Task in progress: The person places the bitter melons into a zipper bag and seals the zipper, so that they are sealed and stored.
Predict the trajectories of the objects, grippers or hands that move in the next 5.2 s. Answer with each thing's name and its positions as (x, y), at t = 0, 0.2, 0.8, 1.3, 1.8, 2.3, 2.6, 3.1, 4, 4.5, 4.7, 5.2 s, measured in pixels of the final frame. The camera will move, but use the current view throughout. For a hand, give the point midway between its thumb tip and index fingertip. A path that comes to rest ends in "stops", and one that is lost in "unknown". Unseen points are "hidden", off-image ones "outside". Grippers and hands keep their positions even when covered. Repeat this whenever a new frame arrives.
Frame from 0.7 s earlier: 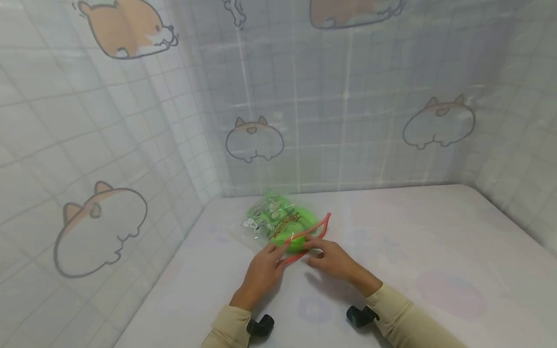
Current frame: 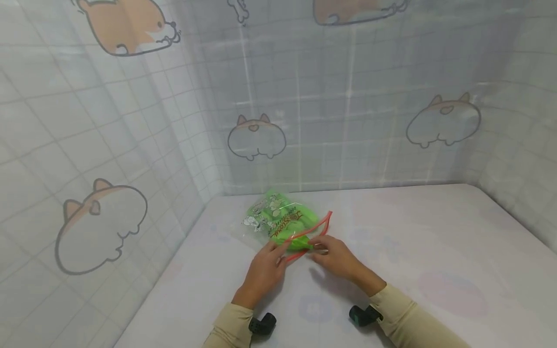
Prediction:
green bitter melon: (292, 241) (292, 240) (287, 240) (281, 238) stops
left hand: (276, 252) (275, 252) (279, 254) (279, 254) (279, 255) (280, 254) (279, 256) (275, 259) (269, 273) (268, 271) (266, 269) (268, 265)
right hand: (299, 252) (298, 253) (292, 253) (287, 254) (285, 256) (287, 255) (289, 251) (294, 246) (290, 245) (288, 244) (285, 246) (281, 254)

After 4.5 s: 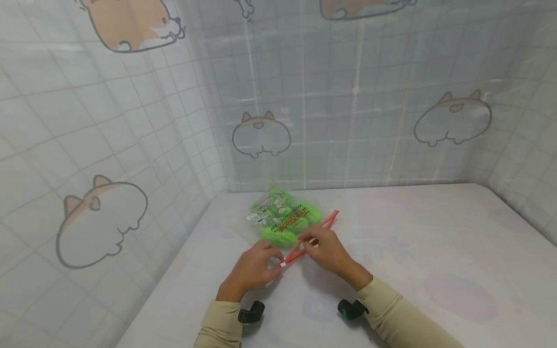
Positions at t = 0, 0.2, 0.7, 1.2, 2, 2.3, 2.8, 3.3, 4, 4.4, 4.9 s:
left hand: (271, 269) (269, 267) (271, 263) (273, 258) stops
right hand: (291, 243) (288, 245) (284, 253) (281, 258) (281, 259) (277, 257) (273, 257) (274, 257) (276, 257) (275, 257) (281, 255)

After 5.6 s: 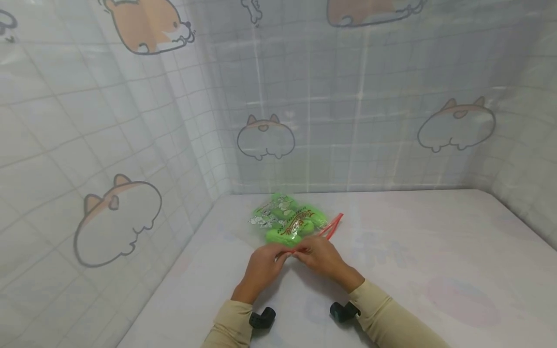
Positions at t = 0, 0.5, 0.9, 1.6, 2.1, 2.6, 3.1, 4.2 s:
right hand: (281, 257) (286, 255) (290, 252) (293, 250) (296, 248) (301, 245) (301, 246) (305, 242)

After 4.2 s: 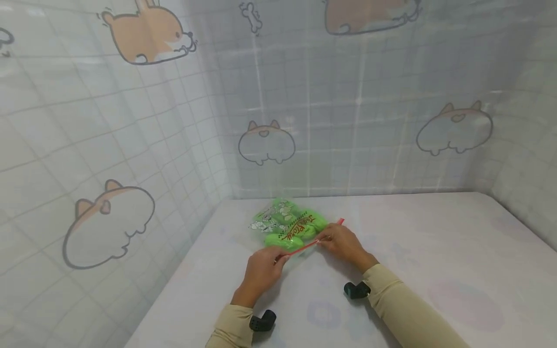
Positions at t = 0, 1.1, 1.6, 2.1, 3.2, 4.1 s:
right hand: (307, 244) (317, 237) (321, 235) (321, 235) (327, 231) unknown

